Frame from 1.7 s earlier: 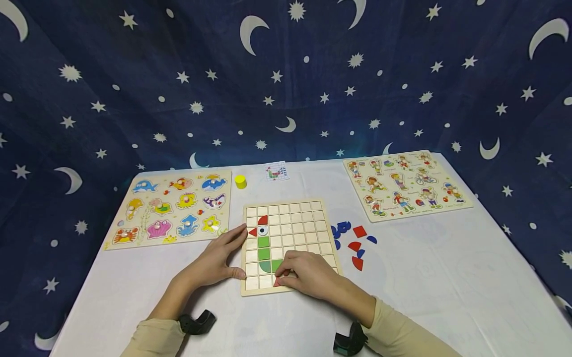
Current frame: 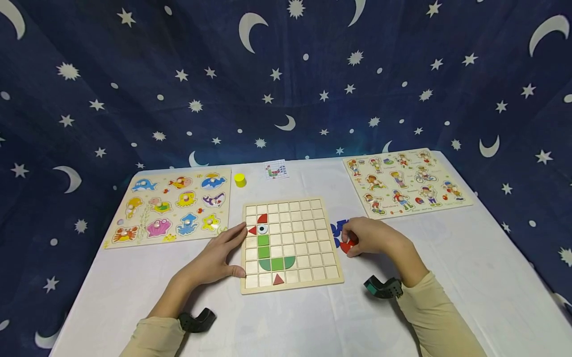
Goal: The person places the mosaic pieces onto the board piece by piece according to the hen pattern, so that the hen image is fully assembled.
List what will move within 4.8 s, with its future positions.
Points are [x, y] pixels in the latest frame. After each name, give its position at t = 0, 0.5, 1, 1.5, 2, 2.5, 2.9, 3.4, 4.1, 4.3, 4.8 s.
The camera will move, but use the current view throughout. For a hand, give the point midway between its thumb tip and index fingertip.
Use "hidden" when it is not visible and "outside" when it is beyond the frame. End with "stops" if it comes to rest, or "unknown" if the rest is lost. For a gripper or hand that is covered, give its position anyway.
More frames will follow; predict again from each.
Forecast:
red quarter-circle piece: [346, 246] [346, 247] [341, 247] [309, 243] [278, 242] [276, 249] stops
right hand: [351, 251] [353, 252] [346, 249] [313, 243] [282, 241] [278, 247] [278, 250] [277, 253] [314, 225] [342, 223] [360, 233]

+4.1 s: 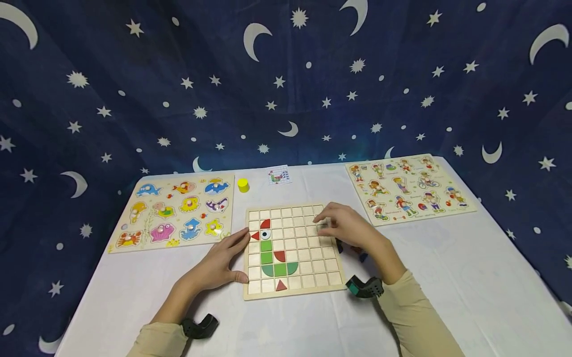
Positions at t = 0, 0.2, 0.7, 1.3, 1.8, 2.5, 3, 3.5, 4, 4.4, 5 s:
red square piece: [362, 236] [362, 236] [362, 235] [359, 230] [359, 228] [309, 233] [291, 251] stops
right hand: [317, 230] [345, 228] [363, 238] [360, 234] [359, 231] [310, 234] [292, 250] [291, 254] [290, 255] [299, 248] [357, 243]

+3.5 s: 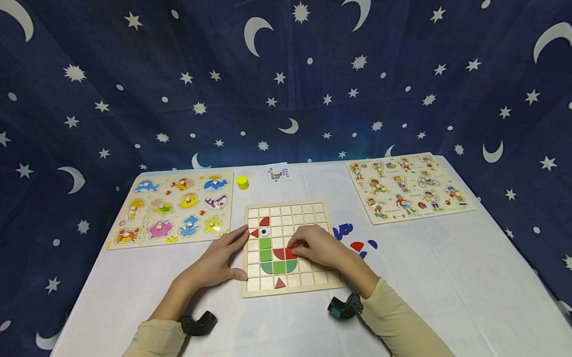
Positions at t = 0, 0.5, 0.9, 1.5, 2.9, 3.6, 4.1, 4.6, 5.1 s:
red quarter-circle piece: [357, 246] [357, 246] [357, 246] [357, 245] [351, 235] [333, 232] [309, 239] [301, 247] [302, 250]
right hand: [291, 252] [290, 253] [299, 246] [357, 241] [355, 240] [334, 236] [311, 240] [303, 249] [303, 254]

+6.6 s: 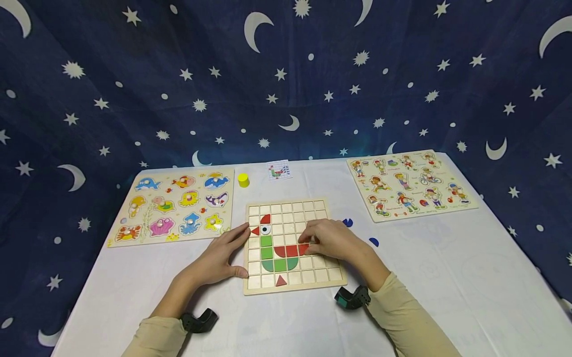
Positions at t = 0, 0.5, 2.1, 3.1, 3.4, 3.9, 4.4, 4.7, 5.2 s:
blue semicircle piece: [350, 223] [349, 222] [317, 228] [302, 240] stops
right hand: [304, 248] [350, 222] [321, 229] [303, 240] [302, 241] [303, 241] [328, 222] [344, 219] [345, 221]

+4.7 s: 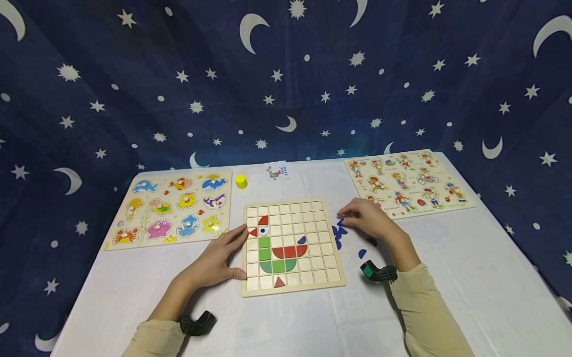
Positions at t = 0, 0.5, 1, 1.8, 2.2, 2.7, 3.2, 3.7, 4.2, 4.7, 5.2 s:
blue semicircle piece: [341, 222] [340, 221] [340, 221] [340, 220] [326, 219] [310, 228] stops
blue semicircle piece: [343, 230] [343, 230] [343, 230] [343, 230] [343, 230] [343, 230] [343, 230] [343, 230] [341, 229] [339, 224] [325, 223]
right hand: [342, 220] [342, 222] [342, 222] [344, 221] [330, 220] [313, 228] [312, 227] [337, 224] [343, 231] [343, 228] [328, 226]

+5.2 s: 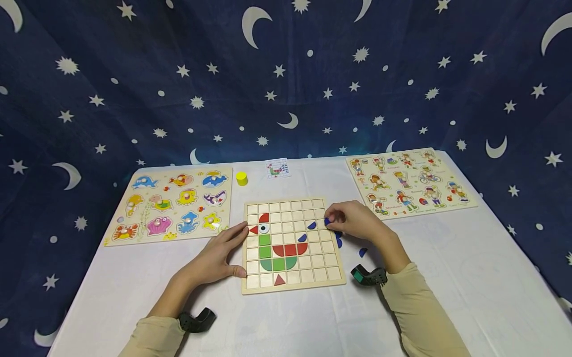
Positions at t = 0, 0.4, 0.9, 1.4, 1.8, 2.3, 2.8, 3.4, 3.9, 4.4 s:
right hand: [329, 224] [322, 227] [321, 226] [314, 227] [312, 228] [339, 227] [342, 232] [345, 234] stops

